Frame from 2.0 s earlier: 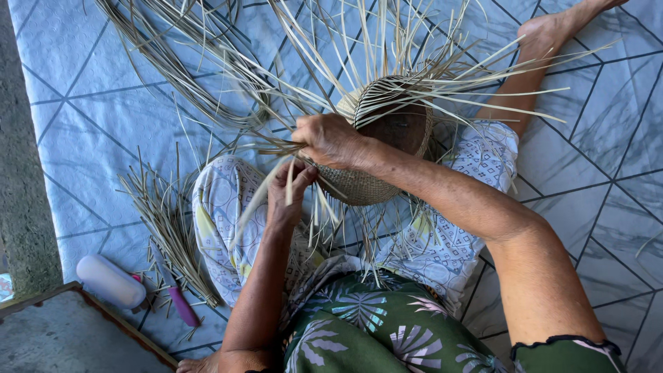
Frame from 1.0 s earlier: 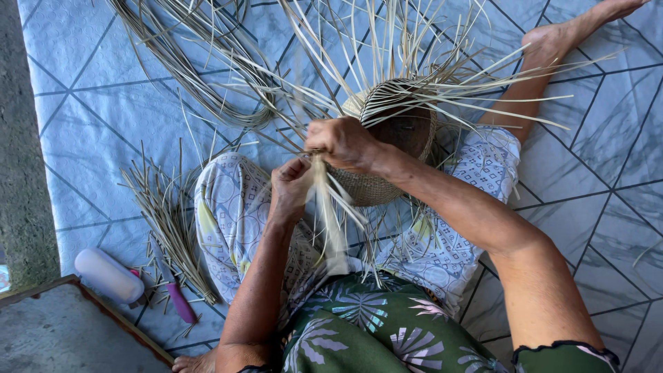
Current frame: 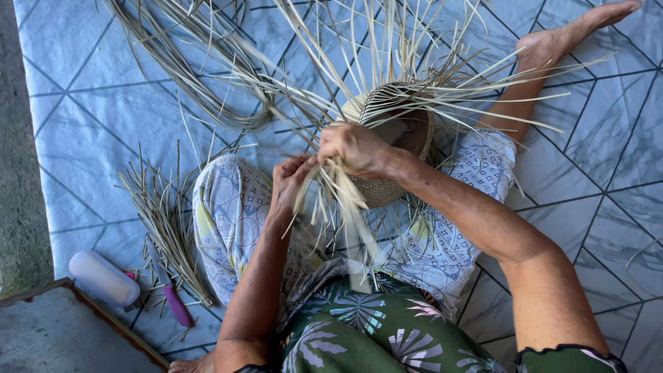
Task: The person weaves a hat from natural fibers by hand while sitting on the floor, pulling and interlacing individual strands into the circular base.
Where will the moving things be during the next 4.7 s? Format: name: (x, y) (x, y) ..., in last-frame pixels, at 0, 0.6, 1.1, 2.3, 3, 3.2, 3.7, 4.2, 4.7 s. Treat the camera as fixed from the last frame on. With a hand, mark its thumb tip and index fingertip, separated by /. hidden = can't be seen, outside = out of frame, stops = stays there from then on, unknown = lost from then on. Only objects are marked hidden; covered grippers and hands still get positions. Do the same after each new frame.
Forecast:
left hand: (320, 157)/(318, 172) (323, 155)/(326, 164) (326, 156)/(323, 168) (333, 155)/(329, 157) (335, 154)/(333, 153) (324, 148)/(329, 152) (340, 156)/(337, 156) (338, 147)/(335, 149) (339, 149)/(334, 147)
right hand: (320, 164)/(324, 168) (322, 157)/(327, 160) (327, 145)/(319, 156) (337, 150)/(328, 148) (323, 145)/(327, 143) (332, 161)/(330, 156) (317, 139)/(334, 130) (333, 151)/(336, 153) (321, 133)/(338, 124)

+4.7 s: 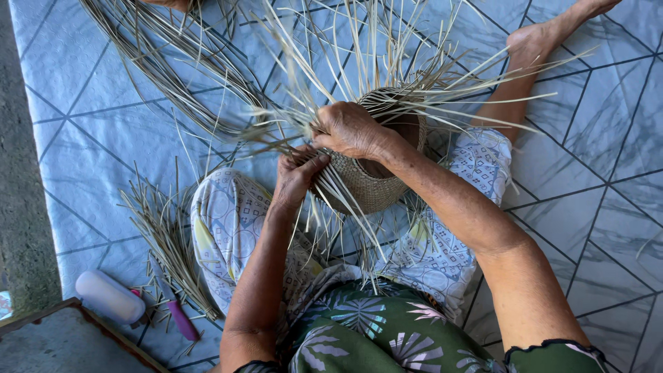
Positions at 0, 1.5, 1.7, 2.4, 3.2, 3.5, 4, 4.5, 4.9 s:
left hand: (332, 157)/(327, 155) (333, 155)/(327, 155) (338, 153)/(333, 150) (332, 150)/(333, 151) (338, 148)/(336, 149) (339, 145)/(335, 146) (334, 143)/(332, 141) (342, 143)/(337, 135) (335, 144)/(335, 142)
right hand: (313, 142)/(329, 133) (339, 152)/(338, 152) (338, 152)/(342, 151) (342, 148)/(344, 152) (333, 139)/(341, 136) (345, 149)/(345, 152) (343, 156)/(352, 155) (319, 116)/(322, 118) (346, 146)/(349, 148)

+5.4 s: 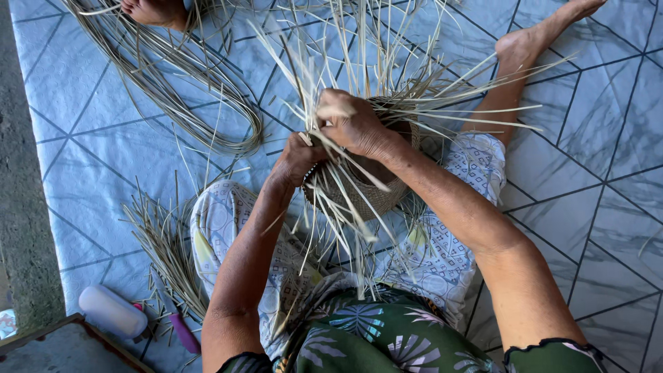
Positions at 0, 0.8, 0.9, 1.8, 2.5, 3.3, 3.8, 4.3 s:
left hand: (340, 148)/(337, 142) (338, 150)/(331, 145) (336, 150)/(331, 147) (336, 141)/(334, 140) (340, 146)/(334, 144) (344, 142)/(339, 142) (340, 144)/(332, 139) (309, 125)/(302, 128)
right hand: (314, 128)/(327, 127) (328, 127)/(335, 129) (326, 120)/(331, 123) (326, 129)/(333, 130) (359, 139)/(360, 143) (327, 121)/(333, 128) (338, 22)/(349, 34) (302, 245)/(324, 229)

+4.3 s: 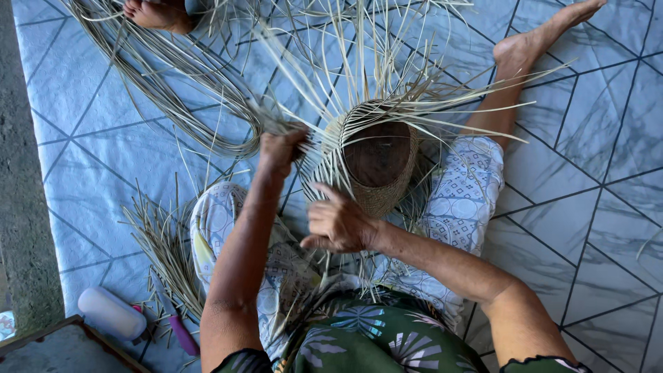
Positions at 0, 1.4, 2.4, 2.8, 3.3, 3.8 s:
partly woven straw hat on a wooden form: (369, 159) (380, 155) (390, 153) (378, 116) (358, 169) (358, 169)
left hand: (308, 128)/(302, 130) (307, 163)/(306, 176) (320, 168)/(315, 176) (318, 128)/(314, 136) (219, 218)/(197, 214) (225, 213)/(207, 209)
right hand: (301, 245)/(322, 230) (384, 211)/(371, 208) (377, 136)/(384, 148) (371, 89)/(372, 102) (456, 188)/(458, 183) (473, 176)/(490, 180)

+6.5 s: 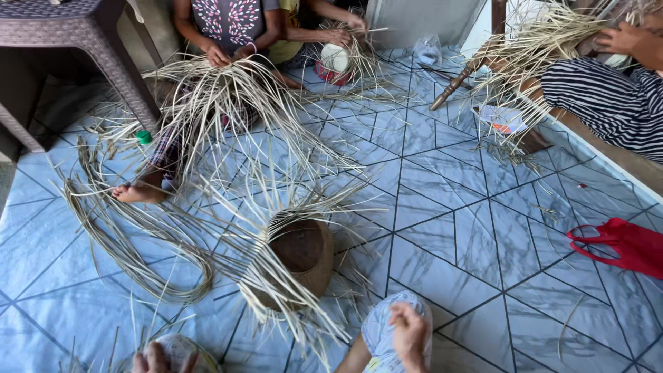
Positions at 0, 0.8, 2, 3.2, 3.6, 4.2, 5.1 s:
partly woven straw hat on a wooden form: (290, 257) (280, 219) (295, 248) (305, 254) stops
single thin fiber strand: hidden hidden hidden hidden (349, 264) (231, 254) (76, 241)
right hand: (397, 310)/(387, 304) (310, 205)/(315, 220) (331, 237)/(329, 254) (282, 278)/(282, 260) (334, 248)/(326, 254) (355, 242)/(349, 246) (360, 285)/(354, 289)

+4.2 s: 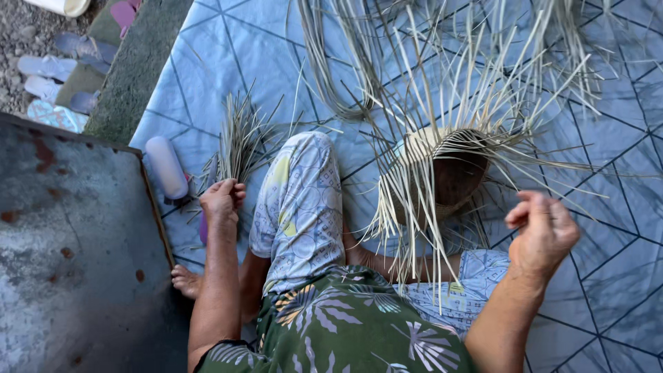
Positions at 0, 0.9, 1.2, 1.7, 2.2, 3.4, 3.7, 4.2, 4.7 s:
single thin fiber strand: (368, 146) (219, 75) stops
single long fiber strand: hidden hidden hidden (351, 113) (352, 110) (447, 190) (561, 224) (523, 215) (480, 204)
left hand: (231, 179)/(232, 182) (358, 106)/(351, 112) (347, 98)/(347, 93) (349, 123)/(346, 120) (350, 113)/(347, 111) (386, 204)/(388, 205) (342, 156)/(341, 155) (304, 146)/(304, 144) (373, 208)/(373, 208)
right hand: (539, 195)/(525, 196) (507, 236)/(496, 236) (495, 231)/(485, 230) (487, 231)/(478, 231) (487, 234)/(478, 234) (441, 254)/(431, 251) outside unknown

